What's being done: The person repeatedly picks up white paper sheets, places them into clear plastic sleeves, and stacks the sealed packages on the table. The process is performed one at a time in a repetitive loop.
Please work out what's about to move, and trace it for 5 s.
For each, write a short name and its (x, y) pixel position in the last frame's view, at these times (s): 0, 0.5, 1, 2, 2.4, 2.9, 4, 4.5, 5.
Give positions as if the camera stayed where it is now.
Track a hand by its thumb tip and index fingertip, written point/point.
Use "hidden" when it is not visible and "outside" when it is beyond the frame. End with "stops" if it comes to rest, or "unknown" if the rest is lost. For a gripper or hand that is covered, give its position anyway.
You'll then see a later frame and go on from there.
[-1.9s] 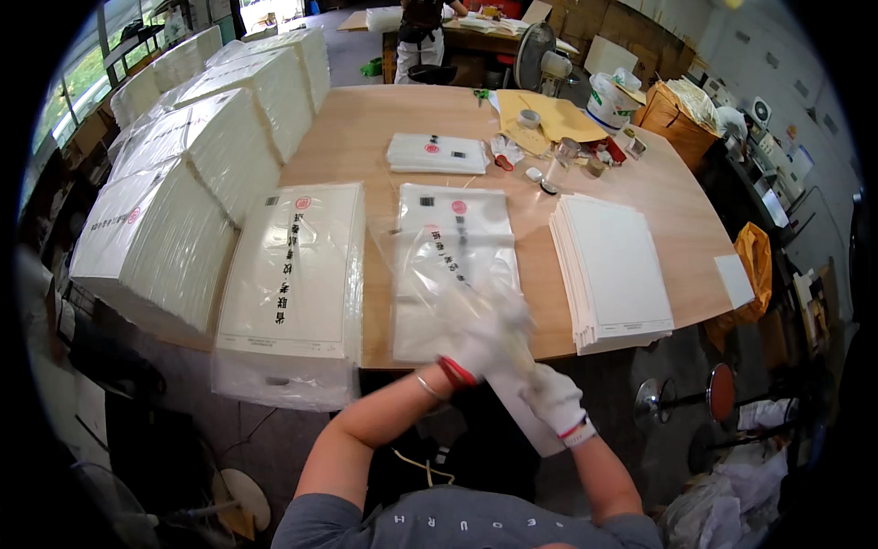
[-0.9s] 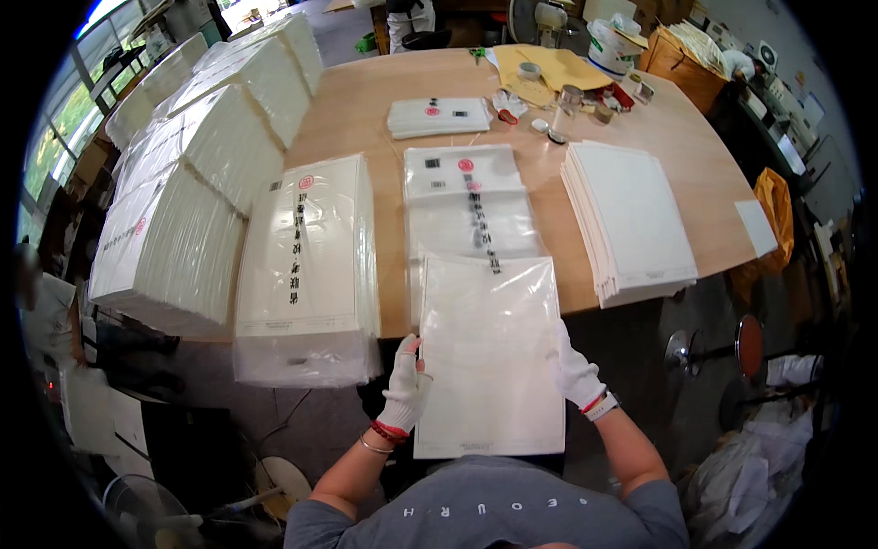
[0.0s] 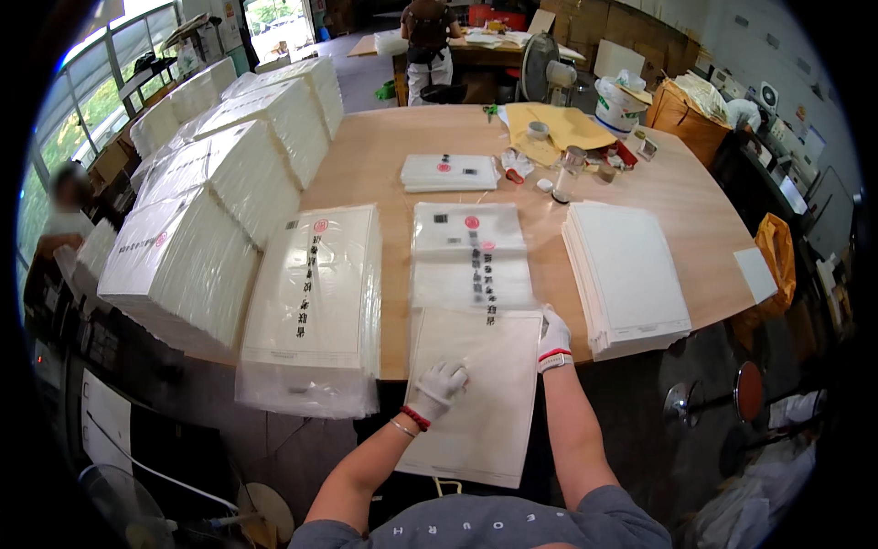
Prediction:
white paper sheet: (473, 393) (467, 388) (471, 411) (422, 372) (308, 283) stops
clear printed plastic sleeve: (476, 329) (472, 325) (472, 377) (421, 385) (308, 299) stops
white paper sheet: (632, 268) (632, 268) (632, 268) (632, 268) (632, 268) (632, 268) (632, 268) (629, 271) (589, 345)
clear printed plastic sleeve: (472, 280) (472, 280) (472, 280) (472, 280) (472, 280) (472, 280) (468, 286) (468, 290) (465, 297)
left hand: (461, 383)/(462, 377) (444, 356)/(441, 350) (410, 424)/(408, 420) (370, 494)/(373, 490) (250, 379)/(249, 376) (460, 377)/(459, 370) (495, 288)/(494, 271) (489, 346)/(488, 316) (555, 379)/(556, 369)
right hand: (546, 305)/(537, 304) (524, 365)/(547, 339) (525, 437)/(543, 402) (491, 445)/(475, 428) (356, 388)/(350, 388) (485, 414)/(479, 411) (466, 339)/(472, 326) (610, 333)/(625, 305) (577, 415)/(577, 404)

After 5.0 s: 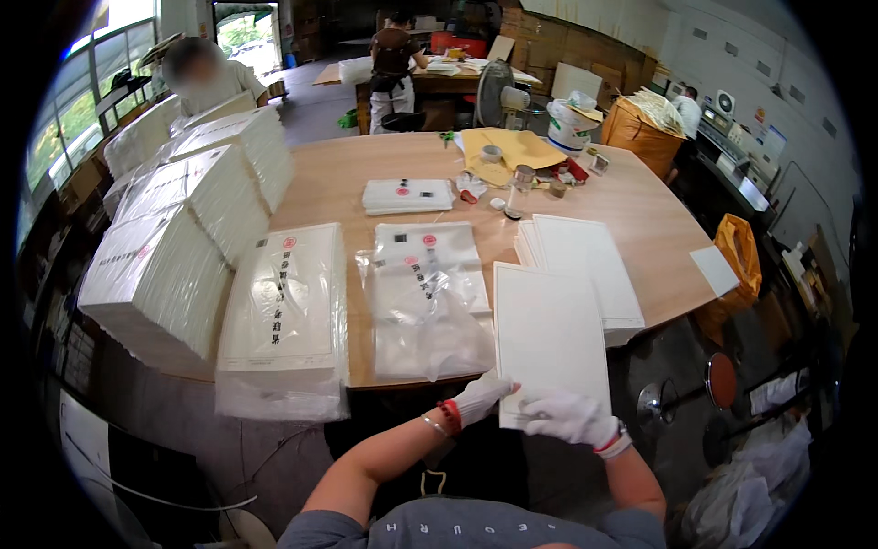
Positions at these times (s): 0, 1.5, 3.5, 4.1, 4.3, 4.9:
white paper sheet: (550, 343) (453, 390) (286, 293) stops
clear printed plastic sleeve: (429, 303) (440, 323) (285, 309) stops
left hand: (519, 376)/(520, 369) (398, 355)/(396, 339) (276, 423)/(276, 415) (444, 330)/(439, 330) (446, 319)/(442, 319) (452, 289)/(452, 281)
right hand: (542, 406)/(541, 396) (500, 354)/(508, 336) (369, 417)/(361, 415) (471, 409)/(465, 405) (456, 339)/(450, 339) (433, 338)/(442, 322)

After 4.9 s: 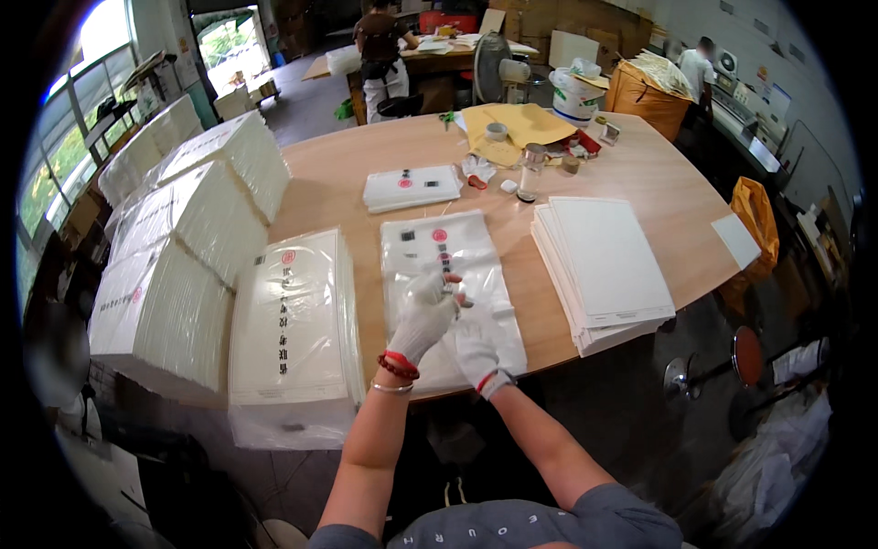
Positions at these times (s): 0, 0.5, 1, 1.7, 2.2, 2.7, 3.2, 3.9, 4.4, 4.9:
white paper sheet: (610, 259) (604, 256) (575, 331) (576, 350) (520, 394) (480, 384) (469, 416) (458, 420) (284, 310) (278, 328)
clear printed plastic sleeve: (450, 299) (436, 312) (438, 318) (440, 318) (443, 327) (449, 309) (459, 366) (462, 433) (288, 332) (280, 344)
left hand: (456, 301)/(456, 291) (453, 351)/(439, 328) (539, 376)/(548, 370) (495, 383)/(487, 343) (517, 355)/(525, 336) (423, 353)/(424, 333) (416, 430)/(411, 403) (429, 509)/(433, 511) (236, 442)/(242, 443) (345, 458)/(344, 452)
right hand: (443, 348)/(451, 330) (576, 322)/(590, 282) (565, 394)/(566, 384) (576, 397)/(576, 378) (533, 414)/(543, 399) (517, 327)/(524, 308) (532, 418)/(533, 378) (583, 462)/(571, 455) (378, 411)/(362, 403) (416, 440)/(411, 436)

